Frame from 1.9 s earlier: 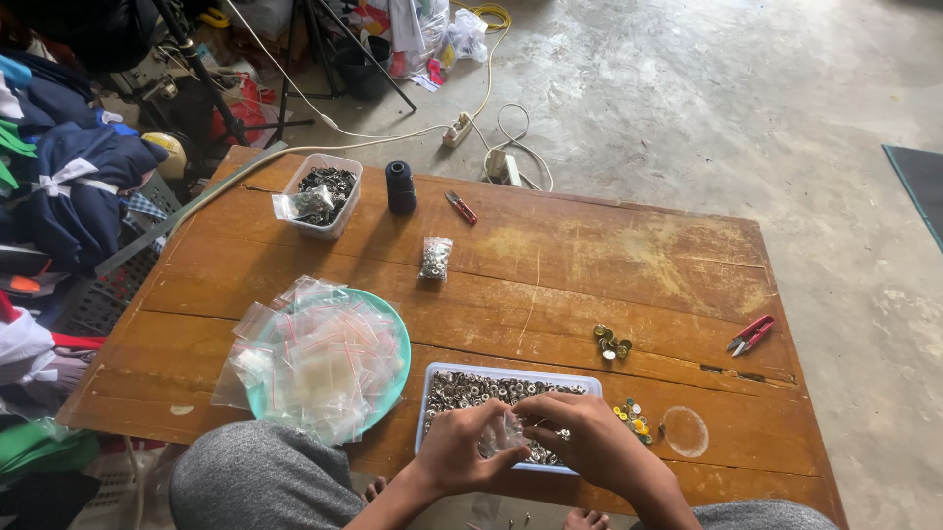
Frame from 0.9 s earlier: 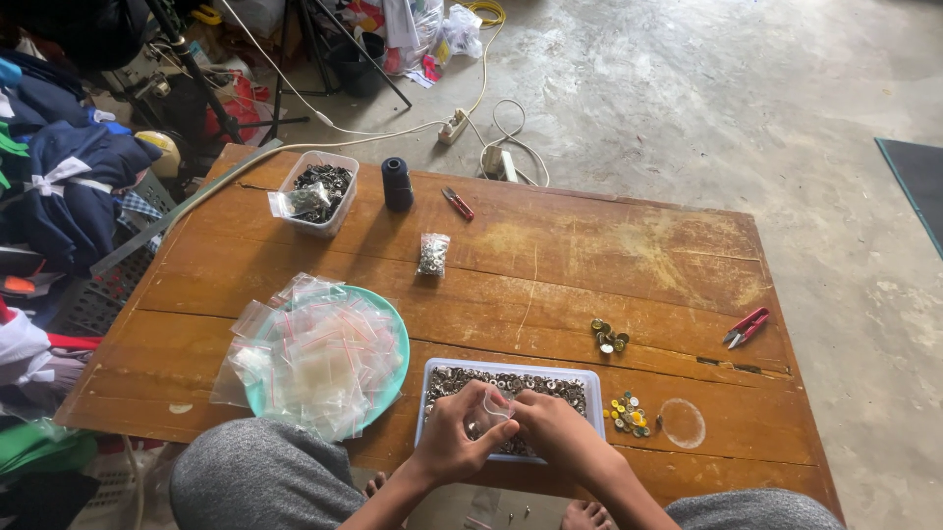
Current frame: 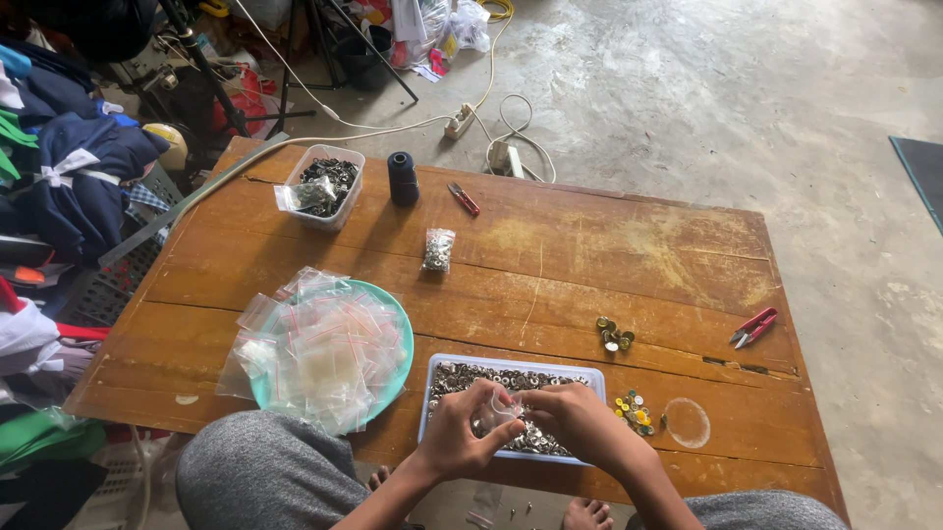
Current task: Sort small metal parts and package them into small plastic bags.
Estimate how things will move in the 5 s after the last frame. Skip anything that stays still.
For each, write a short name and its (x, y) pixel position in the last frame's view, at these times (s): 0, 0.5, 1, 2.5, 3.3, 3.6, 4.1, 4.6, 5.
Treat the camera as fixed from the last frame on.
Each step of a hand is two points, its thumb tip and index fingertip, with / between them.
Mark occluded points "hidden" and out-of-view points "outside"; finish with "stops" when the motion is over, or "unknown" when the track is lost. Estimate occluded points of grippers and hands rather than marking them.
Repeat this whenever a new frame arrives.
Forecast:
small clear zip bag with metal parts: (498, 411) (502, 416) (504, 420) (509, 395) (509, 397) (503, 397) (506, 396) (492, 379) (497, 338)
left hand: (522, 425)/(506, 408) (525, 433)/(510, 410) (529, 438)/(513, 411) (522, 425)/(520, 386) (525, 427)/(522, 385) (523, 412)/(506, 405) (521, 411)/(517, 392) (509, 403)/(502, 372) (517, 364)/(498, 329)
right hand: (525, 415)/(512, 400) (529, 414)/(528, 409) (528, 411)/(524, 404) (532, 412)/(535, 415) (543, 406)/(539, 406) (547, 395)/(541, 378) (533, 389)/(527, 377) (562, 411)/(561, 394) (537, 407)/(529, 370)

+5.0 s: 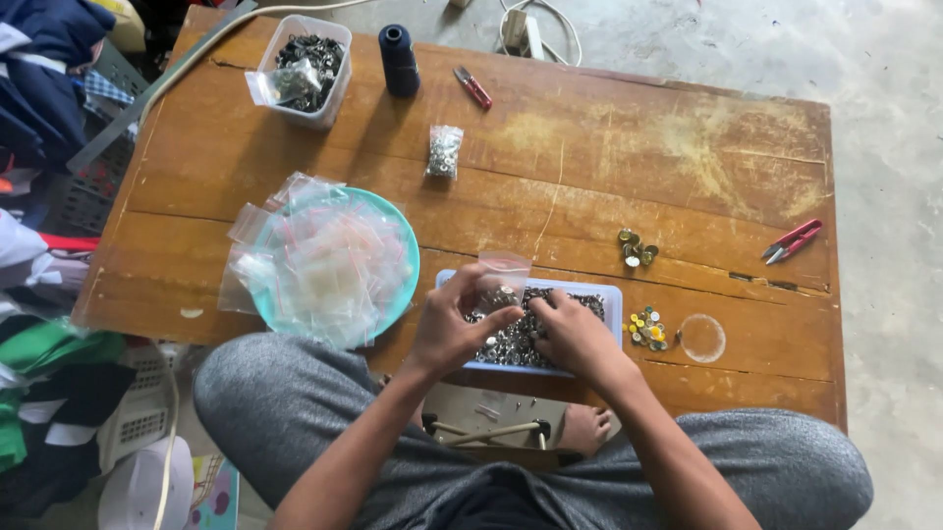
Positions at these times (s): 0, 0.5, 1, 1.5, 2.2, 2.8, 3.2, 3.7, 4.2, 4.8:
small clear zip bag with metal parts: (500, 284) (485, 285) (481, 290) (494, 306) (497, 317) (514, 329) (517, 330) (517, 321) stops
left hand: (522, 315)/(501, 273) (503, 294)/(495, 274) (498, 293)/(493, 276) (521, 315)/(509, 296) (522, 319)/(520, 312) (531, 336)/(524, 317) (537, 346)/(528, 320) (532, 350)/(525, 301) (529, 347)/(519, 319) (531, 353)/(524, 328)
right hand: (542, 346)/(534, 308) (547, 319)/(534, 310) (501, 348)/(494, 332) (539, 322)/(528, 328) (544, 329)/(533, 323) (538, 324)/(532, 311) (545, 326)/(537, 314) (520, 348)/(525, 313) (550, 329)/(552, 336) (548, 330)/(549, 328)

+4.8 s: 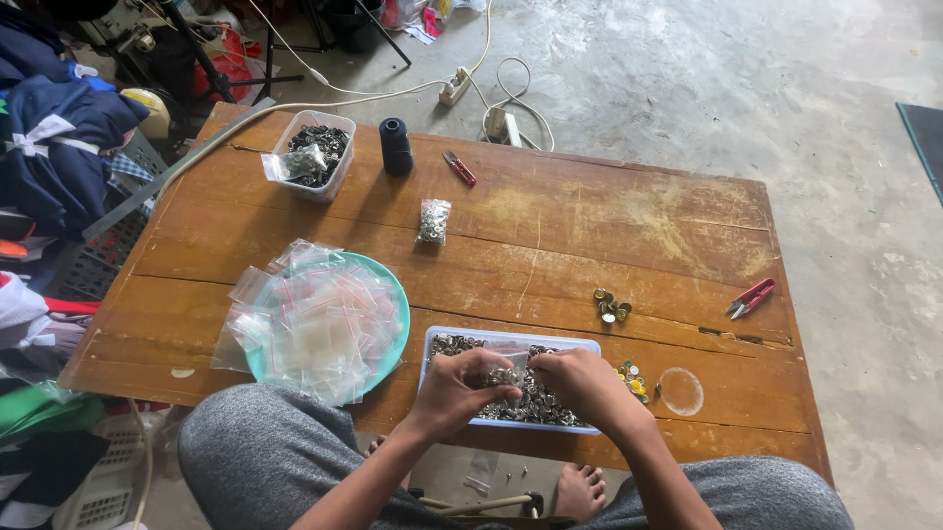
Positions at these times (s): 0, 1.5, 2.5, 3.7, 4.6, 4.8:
right hand: (535, 378)/(536, 376) (532, 363)/(529, 357) (525, 382)/(516, 372) (524, 382)/(517, 372) (527, 391)/(525, 376) (523, 389)/(510, 377)

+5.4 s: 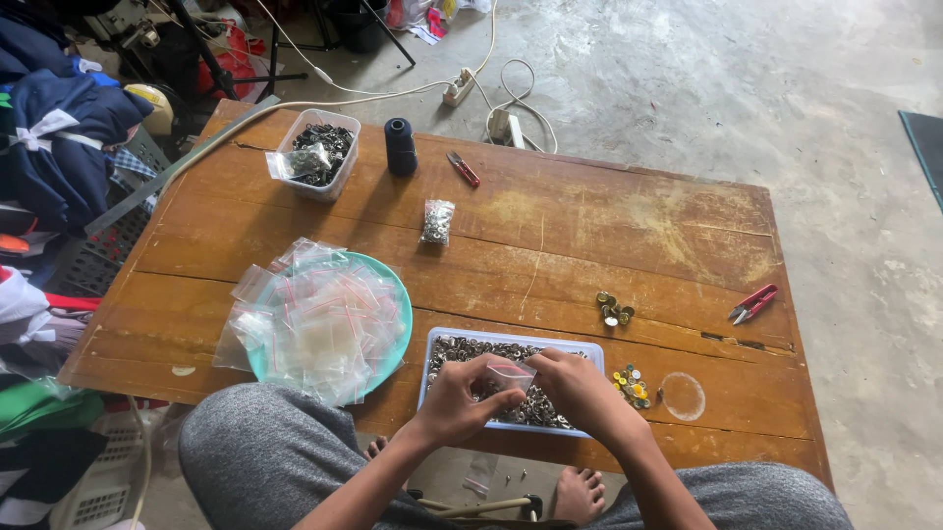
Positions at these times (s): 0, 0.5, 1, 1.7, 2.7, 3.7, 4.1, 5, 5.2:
left hand: (525, 398)/(523, 374) (523, 397)/(521, 373) (525, 399)/(521, 376) (523, 395)/(520, 374) (512, 377)/(519, 372) (522, 382)/(516, 365) (525, 401)/(521, 370) (519, 382)/(514, 381) (520, 381)/(520, 369)
right hand: (541, 378)/(537, 381) (537, 379)/(528, 374) (540, 382)/(528, 374) (552, 378)/(530, 372) (527, 369)/(534, 378) (536, 375)/(543, 371) (533, 380)/(526, 380) (520, 382)/(533, 384) (532, 377)/(545, 383)

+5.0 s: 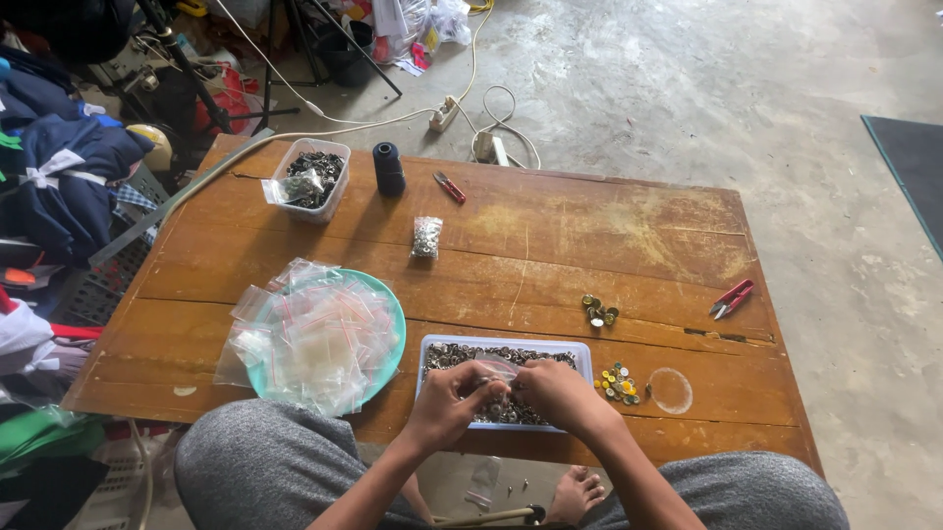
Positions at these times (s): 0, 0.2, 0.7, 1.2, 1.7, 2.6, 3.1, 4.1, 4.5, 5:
small clear zip bag with metal parts: (494, 374) (493, 375) (498, 372) (508, 389) (505, 383) (507, 388) (508, 387) (492, 384) (492, 388) (499, 392)
left hand: (506, 389)/(502, 389) (506, 387)/(507, 376) (507, 382)/(507, 376) (519, 398)/(508, 386) (521, 393)/(513, 379) (521, 398)/(514, 382) (518, 410)/(504, 400) (517, 402)/(508, 385) stops
right hand: (511, 392)/(525, 394) (522, 387)/(536, 392) (528, 375)/(524, 378) (513, 375)/(512, 375) (525, 380)/(518, 374) (516, 377)/(510, 369) (536, 363)/(521, 350) (524, 401)/(528, 394) (545, 388)/(537, 387) (547, 381)/(537, 382)

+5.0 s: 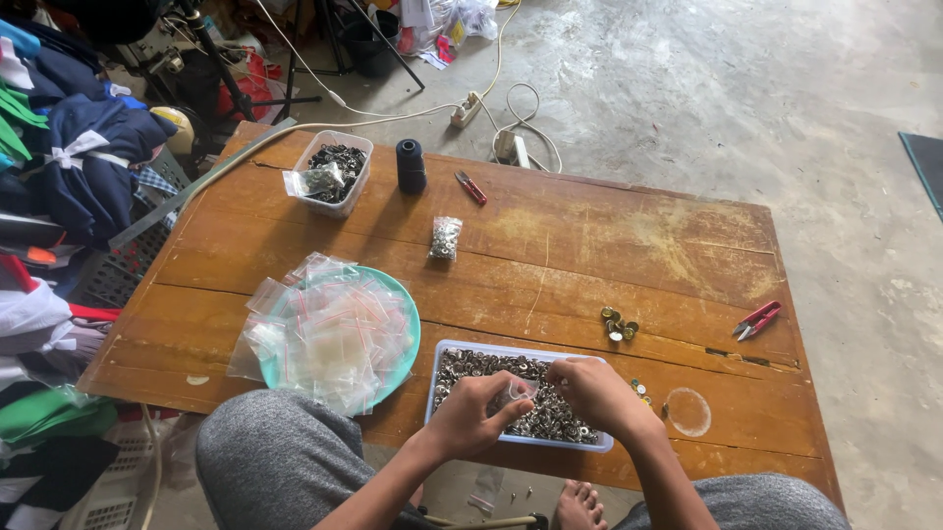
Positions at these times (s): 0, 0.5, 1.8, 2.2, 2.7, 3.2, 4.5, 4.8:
left hand: (530, 405)/(527, 396) (532, 410)/(518, 399) (539, 418)/(521, 400) (540, 421)/(525, 398) (539, 419)/(528, 399) (518, 407)/(527, 371) (534, 401)/(532, 392) (533, 400)/(532, 382)
right hand: (561, 387)/(551, 387) (542, 377)/(545, 370) (530, 385)/(526, 387) (523, 392)/(529, 392) (536, 387)/(529, 386) (560, 371)/(560, 359) (544, 388)/(551, 391) (559, 389)/(552, 392)

